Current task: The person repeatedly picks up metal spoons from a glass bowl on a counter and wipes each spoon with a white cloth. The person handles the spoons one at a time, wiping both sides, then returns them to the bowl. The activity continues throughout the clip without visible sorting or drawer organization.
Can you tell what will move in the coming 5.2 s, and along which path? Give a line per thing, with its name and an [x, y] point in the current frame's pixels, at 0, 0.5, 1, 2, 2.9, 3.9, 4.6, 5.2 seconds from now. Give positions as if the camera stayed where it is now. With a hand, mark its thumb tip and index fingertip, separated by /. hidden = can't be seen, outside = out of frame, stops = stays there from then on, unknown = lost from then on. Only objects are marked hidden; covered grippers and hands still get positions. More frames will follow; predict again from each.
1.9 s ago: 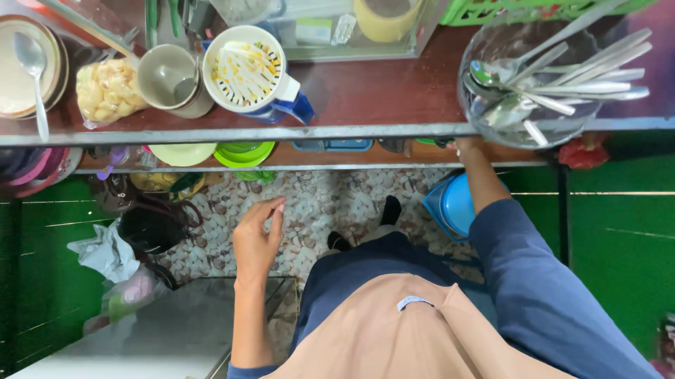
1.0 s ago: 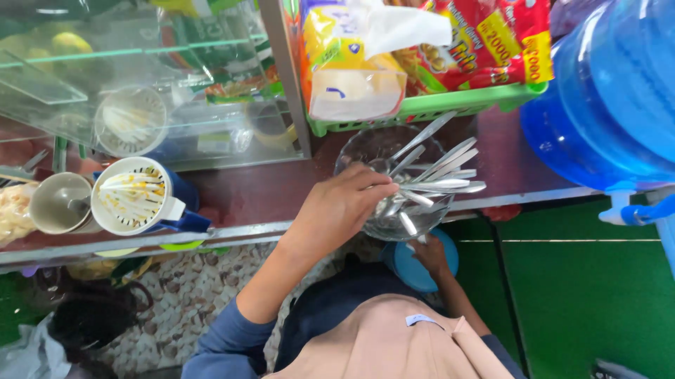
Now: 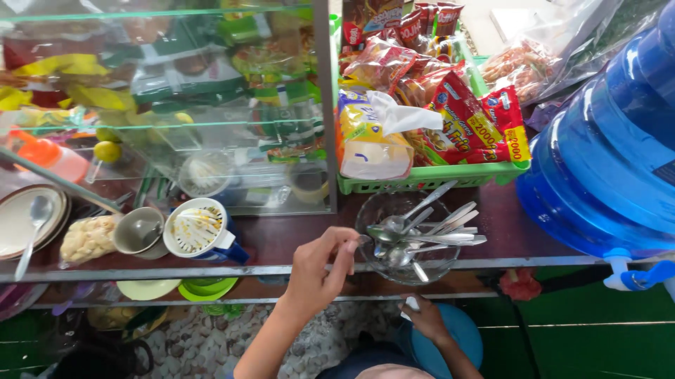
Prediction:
white wiping cloth: [409, 306] [335, 302] [213, 294] [204, 370] [222, 346] [256, 351] outside outside
small metal spoon: [356, 242] [205, 355] [191, 313] [228, 342] [237, 351] [237, 350] [244, 361] outside
left hand: [350, 246]/[358, 242] [216, 354]/[209, 344] [187, 328]/[194, 305] [222, 368]/[231, 337] [230, 375]/[241, 342] [230, 373]/[253, 373] outside outside/[206, 377]
right hand: [400, 307]/[402, 298] [342, 309]/[335, 290] [216, 297]/[205, 289] [213, 376]/[209, 364] [233, 346]/[224, 337] [251, 356]/[244, 331] outside outside

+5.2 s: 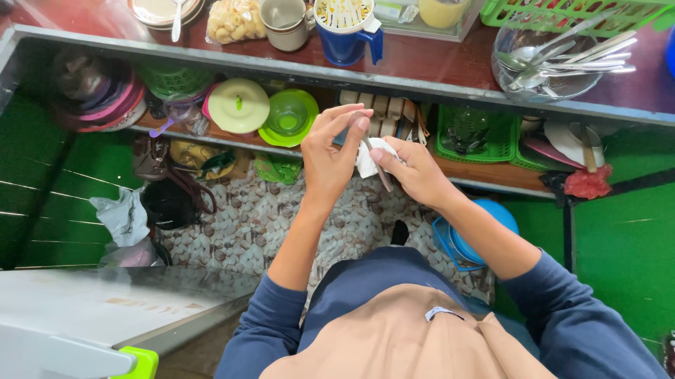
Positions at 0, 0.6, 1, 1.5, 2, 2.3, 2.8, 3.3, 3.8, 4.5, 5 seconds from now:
white wiping cloth: [372, 157] [379, 167] [373, 142] [365, 154] [374, 155] [379, 165] [398, 186] [413, 184] [433, 185] [504, 159] [496, 171]
small metal spoon: [372, 154] [354, 139] [350, 133] [341, 137] [345, 139] [340, 143] [334, 172] [383, 187] [396, 190] hidden hidden
left hand: [366, 119]/[373, 111] [328, 105]/[336, 95] [329, 117]/[338, 100] [312, 123]/[322, 106] [307, 123]/[318, 110] [307, 130]/[317, 117] [341, 147]/[325, 119] [386, 197]/[378, 153] [381, 207]/[388, 195] [374, 171]/[377, 168] [391, 161]/[394, 158]
right hand: [370, 153]/[380, 174] [370, 157]/[377, 177] [390, 146]/[368, 131] [380, 165]/[359, 158] [394, 153]/[367, 150] [379, 168]/[377, 154] [403, 190]/[393, 171] [397, 194]/[394, 181] [410, 186]/[416, 186] [500, 156]/[508, 159] [477, 157]/[483, 158]

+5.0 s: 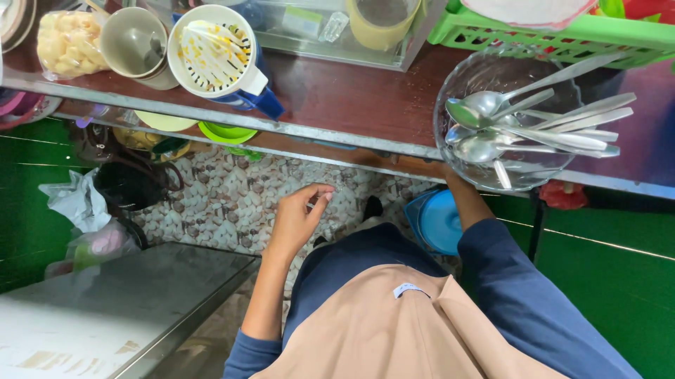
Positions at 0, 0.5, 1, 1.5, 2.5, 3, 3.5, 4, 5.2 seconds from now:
white wiping cloth: [476, 168] [466, 181] [456, 192] [465, 204] [371, 211] [342, 225] [358, 222] [327, 268] [299, 255]
large metal spoon: [536, 85] [536, 85] [536, 85] [536, 85] [263, 219] [268, 237] [313, 252] [335, 239] [310, 235]
left hand: [326, 198]/[332, 191] [399, 189]/[408, 184] [492, 100]/[488, 91] [477, 78]/[484, 72] [273, 228]/[274, 216] [254, 266]/[256, 252] [304, 273]/[328, 265] [328, 260]/[350, 261] [300, 257]/[325, 257]
right hand: [458, 141]/[466, 141] [431, 174]/[442, 172] [450, 194]/[454, 187] [454, 205]/[459, 198] [366, 206]/[349, 199] [322, 227]/[325, 223] [330, 234]/[330, 212] [351, 269]/[314, 261] [321, 260]/[292, 250]

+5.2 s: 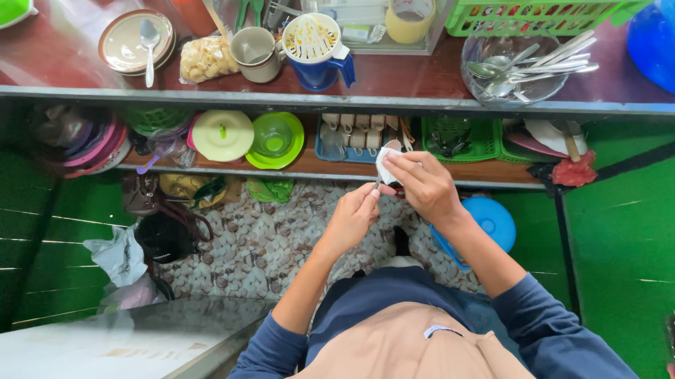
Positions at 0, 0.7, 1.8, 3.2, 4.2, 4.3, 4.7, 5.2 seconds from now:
white wiping cloth: [387, 164] [414, 133] [388, 158] [389, 195] [377, 165] [375, 170] [388, 180] [389, 183]
large metal spoon: [380, 179] [382, 180] [377, 166] [370, 147] [368, 155] [365, 150] [366, 154] [354, 148]
left hand: [375, 193]/[392, 195] [376, 190]/[392, 198] [373, 174]/[378, 206] [363, 122]/[368, 118] [358, 140]/[361, 113] [350, 139]/[351, 113] [347, 140]/[348, 116] [330, 132]/[328, 107]
right hand: [404, 164]/[382, 161] [421, 140]/[412, 129] [391, 155]/[384, 144] [380, 189]/[390, 207] [385, 167]/[366, 151] [391, 174]/[368, 159] [402, 189]/[382, 174] [403, 192]/[383, 178]

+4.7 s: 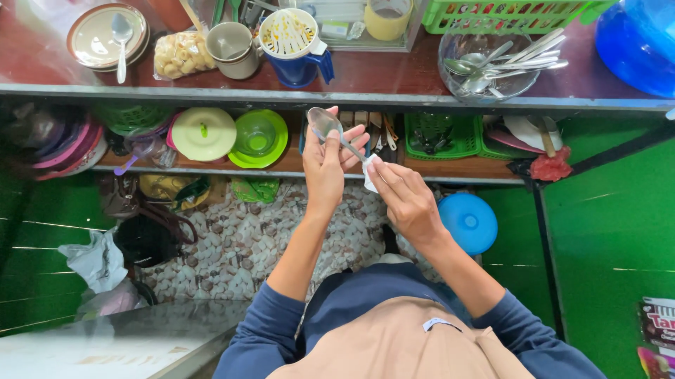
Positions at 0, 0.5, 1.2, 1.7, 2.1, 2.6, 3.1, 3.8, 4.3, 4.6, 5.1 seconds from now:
white wiping cloth: [371, 173] [373, 176] [363, 168] [364, 171] [368, 177] [384, 199] [406, 221] [470, 158] [462, 170] [457, 176] [450, 186]
large metal spoon: [349, 146] [337, 141] [335, 145] [342, 151] [328, 149] [315, 158] [382, 215] hidden hidden hidden hidden
left hand: [330, 133]/[330, 109] [313, 125]/[310, 100] [315, 132]/[310, 107] [322, 137]/[321, 115] [306, 135]/[302, 113] [299, 144]/[299, 124] [383, 222]/[384, 228] [337, 193]/[343, 192] [364, 179]/[366, 174] [384, 161]/[389, 162] [485, 62]/[488, 59]
right hand: [385, 181]/[365, 166] [386, 184]/[367, 171] [381, 172]/[356, 161] [381, 174]/[357, 164] [385, 178]/[361, 167] [398, 201]/[378, 194] [394, 219]/[394, 217] [464, 152]/[469, 158] [450, 149]/[461, 153] [444, 164]/[455, 167] [445, 187]/[456, 190]

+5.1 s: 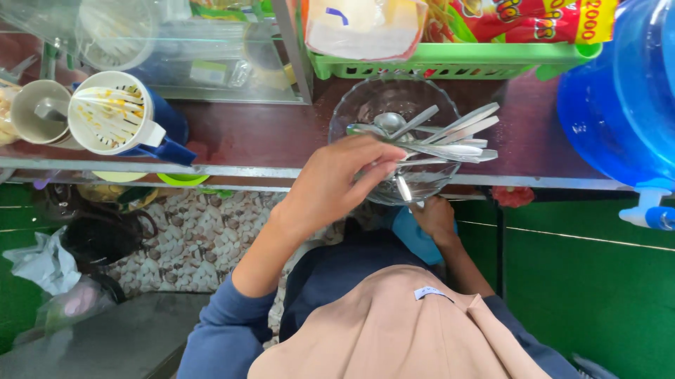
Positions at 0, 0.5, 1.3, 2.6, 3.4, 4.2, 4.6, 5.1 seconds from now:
white wiping cloth: [418, 204] [425, 210] [410, 216] [165, 267] [3, 340] [42, 321] [62, 260] [114, 295]
large metal spoon: hidden hidden [381, 129] [79, 325] [58, 313] [107, 291] [120, 320] [112, 320]
left hand: [397, 168]/[404, 159] [402, 141]/[406, 130] [401, 114]/[411, 106] outside/[37, 330] [73, 313]/[90, 323] [107, 308]/[113, 273] [113, 335]/[137, 300] [105, 332]/[149, 337]
right hand: [410, 206]/[426, 207] [419, 212]/[421, 204] [405, 218]/[405, 209] [133, 263]/[144, 268] [63, 334]/outside [82, 318]/[38, 327] [132, 261]/[46, 270] [122, 301]/[103, 281]

